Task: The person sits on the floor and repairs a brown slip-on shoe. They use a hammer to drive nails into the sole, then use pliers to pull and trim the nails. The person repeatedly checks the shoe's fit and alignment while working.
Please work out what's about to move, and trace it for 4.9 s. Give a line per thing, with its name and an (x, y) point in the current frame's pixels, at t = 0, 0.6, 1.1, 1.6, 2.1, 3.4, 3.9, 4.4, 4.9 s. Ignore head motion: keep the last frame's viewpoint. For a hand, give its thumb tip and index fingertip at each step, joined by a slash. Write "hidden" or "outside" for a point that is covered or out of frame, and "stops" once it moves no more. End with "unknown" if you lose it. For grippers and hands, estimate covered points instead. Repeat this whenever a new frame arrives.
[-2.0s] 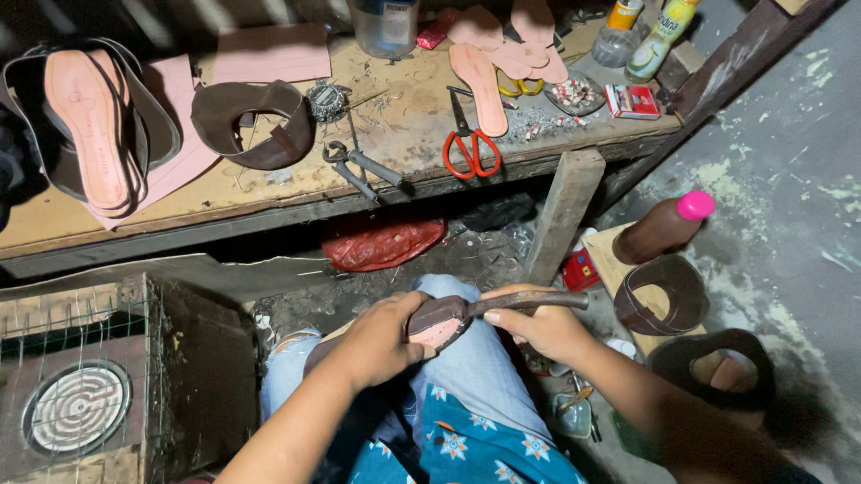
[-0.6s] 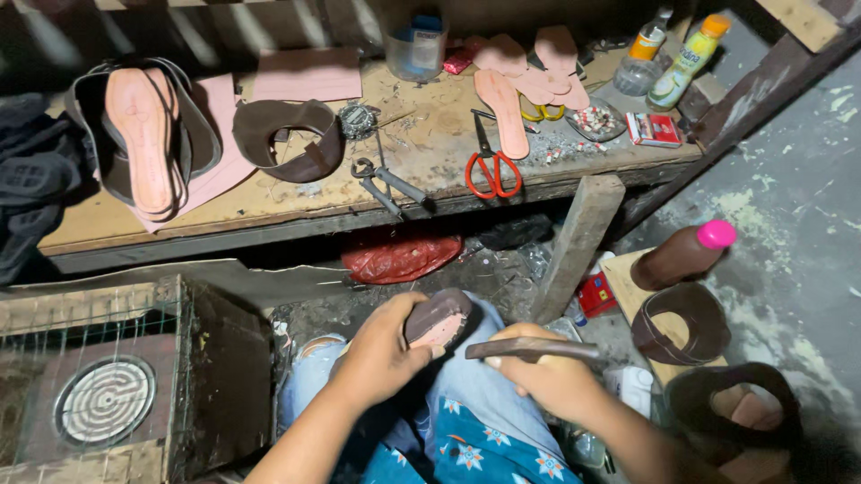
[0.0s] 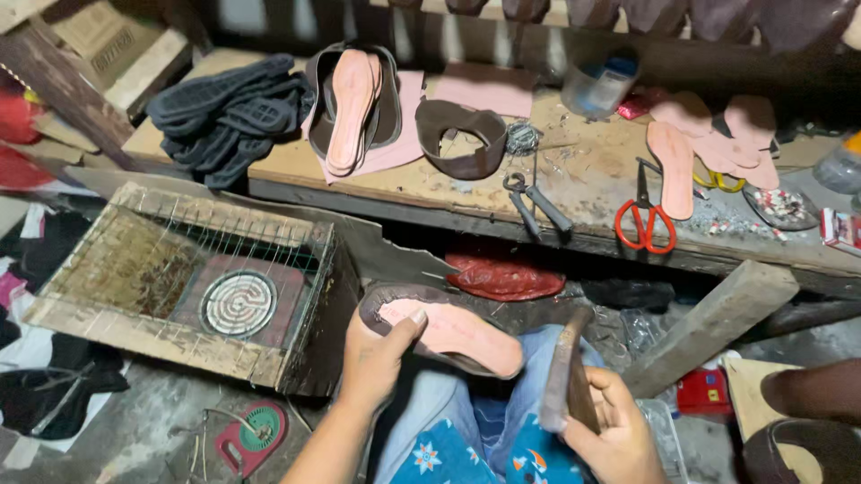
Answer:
brown slip-on shoe on a wooden last: (441, 332) (460, 365) (481, 366) (465, 371) (469, 367) (431, 348) (412, 320) (411, 299) (425, 288)
hammer with wooden handle: (573, 380) (501, 403) (461, 378) (543, 373) (494, 369) (556, 338) (594, 223) (625, 196) (635, 210)
left hand: (420, 318)/(417, 298) (448, 361)/(441, 333) (445, 357)/(442, 335) (447, 366)/(439, 339) (445, 363)/(440, 337) (443, 353)/(434, 320) (426, 329)/(399, 283) (420, 302)/(401, 266) (435, 290)/(414, 251)
right hand: (563, 423)/(573, 376) (473, 421)/(465, 389) (476, 415)/(493, 395) (514, 404)/(514, 398) (501, 412)/(508, 387) (554, 383)/(556, 338) (596, 250)/(608, 212) (623, 224)/(637, 197) (458, 292)/(463, 289)

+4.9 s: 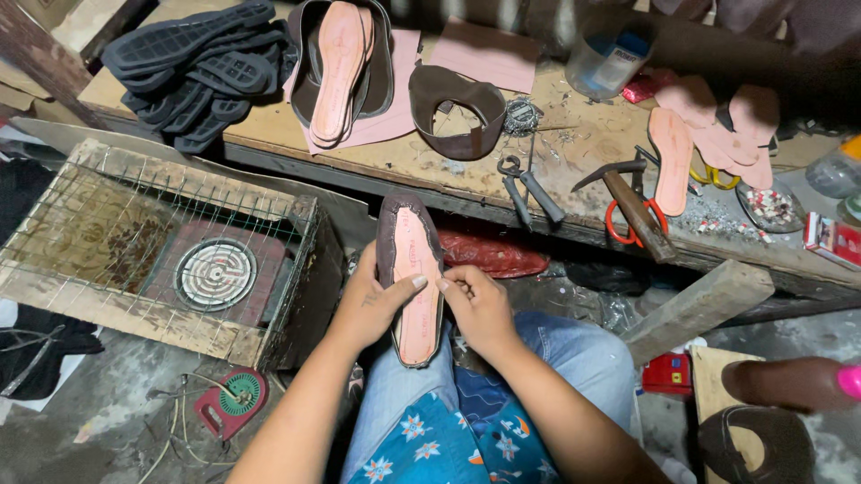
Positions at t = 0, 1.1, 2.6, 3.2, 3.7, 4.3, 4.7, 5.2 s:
brown slip-on shoe on a wooden last: (410, 278) (414, 310) (433, 315) (406, 272) (407, 283) (426, 334) (440, 373) (441, 378)
left hand: (421, 282)/(401, 240) (421, 298)/(397, 268) (415, 317)/(440, 288) (383, 265)/(401, 255) (378, 270)/(405, 264) (411, 323)/(427, 295) (435, 379)/(454, 348) (431, 381)/(454, 357)
right hand: (444, 284)/(449, 280) (449, 296)/(451, 287) (480, 283)/(479, 240) (439, 366)/(421, 343) (433, 365)/(427, 357) (474, 297)/(468, 264) (472, 339)/(453, 298) (465, 341)/(449, 306)

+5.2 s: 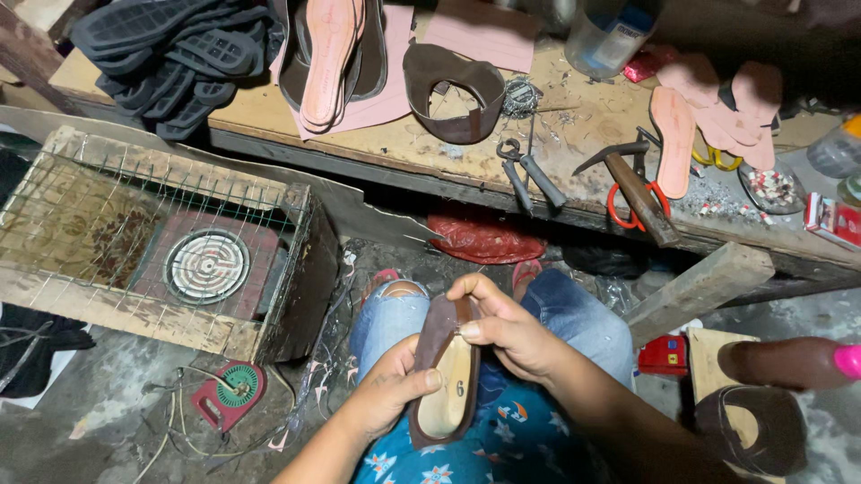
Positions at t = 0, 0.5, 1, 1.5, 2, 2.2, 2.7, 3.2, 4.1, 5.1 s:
brown slip-on shoe on a wooden last: (445, 370) (437, 360) (441, 359) (414, 359) (411, 355) (409, 354) (410, 350) (410, 351) (412, 333) (380, 295)
left hand: (436, 373)/(457, 348) (433, 344)/(444, 318) (425, 344)/(393, 284) (410, 311)/(400, 260) (385, 296)/(380, 281) (376, 292)/(376, 287) (378, 285)/(375, 288) (396, 293)/(390, 258) (387, 264)/(412, 277) (332, 208)/(355, 220)
right hand: (469, 331)/(451, 295) (472, 298)/(462, 281) (469, 304)/(440, 303) (435, 302)/(428, 280) (406, 269)/(402, 263) (397, 264)/(400, 263) (396, 265)/(398, 265) (402, 273)/(401, 267) (524, 138)/(543, 136) (523, 170)/(518, 154)

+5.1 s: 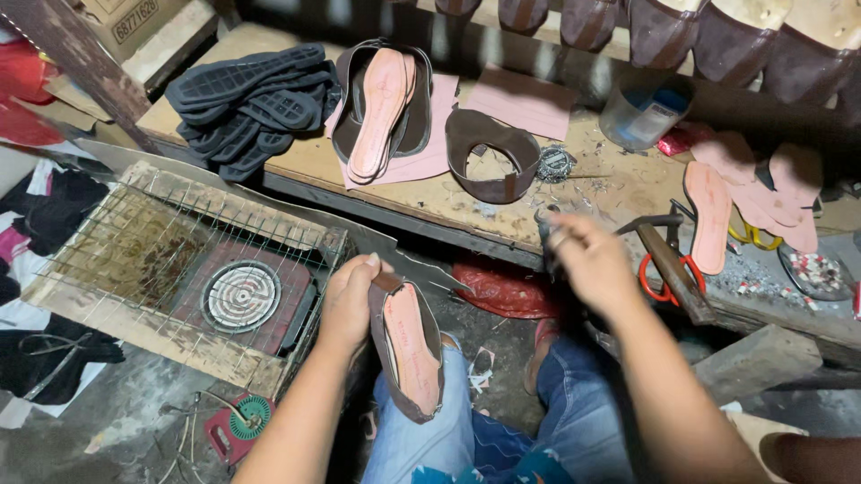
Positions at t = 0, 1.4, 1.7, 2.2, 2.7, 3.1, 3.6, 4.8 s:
brown slip-on shoe on a wooden last: (406, 347) (452, 403) (439, 400) (430, 389) (443, 384) (455, 389) (471, 411) (440, 469)
thin metal awl: hidden (520, 421) (483, 410) (498, 423) (488, 396) (499, 416) (520, 448) hidden
left hand: (371, 259)/(390, 271) (460, 342)/(455, 357) (447, 338)/(455, 347) (444, 376)/(419, 301) (457, 404)/(446, 324) (469, 409)/(444, 329) (490, 427)/(464, 351) outside/(458, 454)
right hand: (557, 237)/(552, 221) (530, 423)/(506, 419) (483, 411)/(474, 397) (499, 440)/(487, 413) (491, 401)/(474, 405) (496, 425)/(491, 420) (512, 434)/(515, 420) (489, 456)/(491, 442)

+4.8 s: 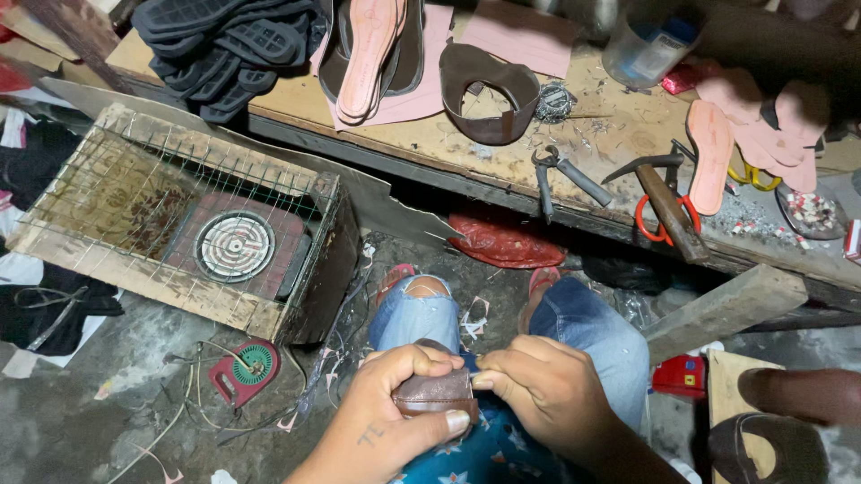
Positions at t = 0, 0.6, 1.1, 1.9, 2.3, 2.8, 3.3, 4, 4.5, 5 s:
brown slip-on shoe on a wooden last: (435, 390) (422, 358) (402, 341) (415, 333) (421, 310) (407, 288) (418, 275) (459, 396) (461, 390) (454, 360)
thin metal awl: hidden (475, 337) (470, 350) (461, 372) (568, 171) (567, 151) (589, 174) stops
left hand: (463, 424)/(451, 376) (433, 375)/(434, 337) (386, 350)/(402, 319) (445, 372)/(410, 275) (452, 346)/(406, 257) (421, 300)/(401, 240) (429, 299)/(411, 254) (474, 411)/(487, 353) (462, 410)/(468, 344) (437, 335)/(427, 316)
right hand: (481, 379)/(483, 367) (491, 345)/(482, 338) (451, 350)/(447, 327) (454, 362)/(449, 349) (575, 203)/(582, 178) (561, 175)/(568, 156) (441, 304)/(451, 292) (475, 342)/(469, 349) (480, 323)/(461, 318) (502, 299)/(481, 292)

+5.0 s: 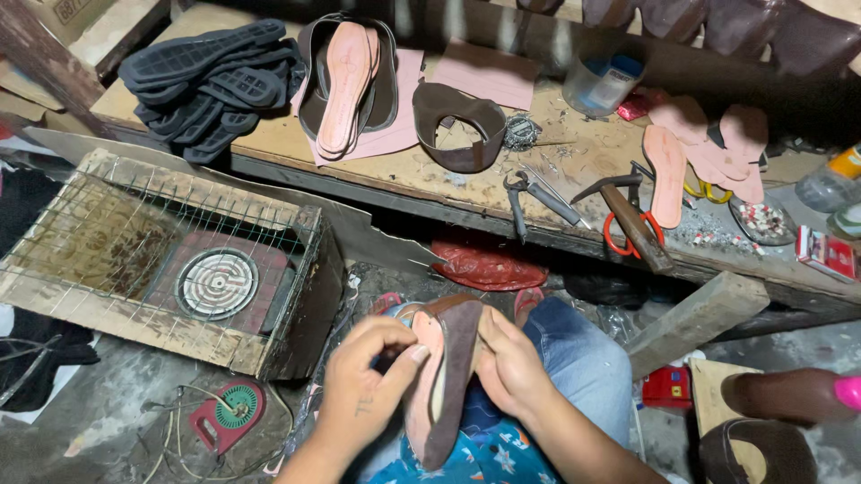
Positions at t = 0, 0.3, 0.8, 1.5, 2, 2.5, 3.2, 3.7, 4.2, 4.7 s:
brown slip-on shoe on a wooden last: (439, 380) (409, 384) (408, 375) (401, 298) (402, 299) (418, 328) (435, 362) (447, 380) (469, 386) (431, 329)
pincer pliers with grey handles: (533, 200) (533, 200) (533, 200) (539, 182) (571, 250) (481, 394) (512, 422) (520, 441) (534, 444) (492, 369)
left hand: (420, 356)/(410, 338) (412, 335)/(416, 284) (408, 327)/(397, 286) (423, 327)/(383, 240) (421, 331)/(390, 248) (432, 370)/(415, 277) (429, 400)/(451, 312) (435, 416)/(469, 330) (471, 410)/(488, 332) (430, 367)/(437, 281)
right hand: (483, 317)/(462, 312) (423, 308)/(416, 305) (442, 300)/(442, 280) (537, 199)/(548, 196) (557, 285)/(544, 249) (491, 411)/(444, 383) (526, 441)/(483, 431) (542, 469)/(501, 463) (536, 482)/(531, 471) (471, 390)/(488, 361)

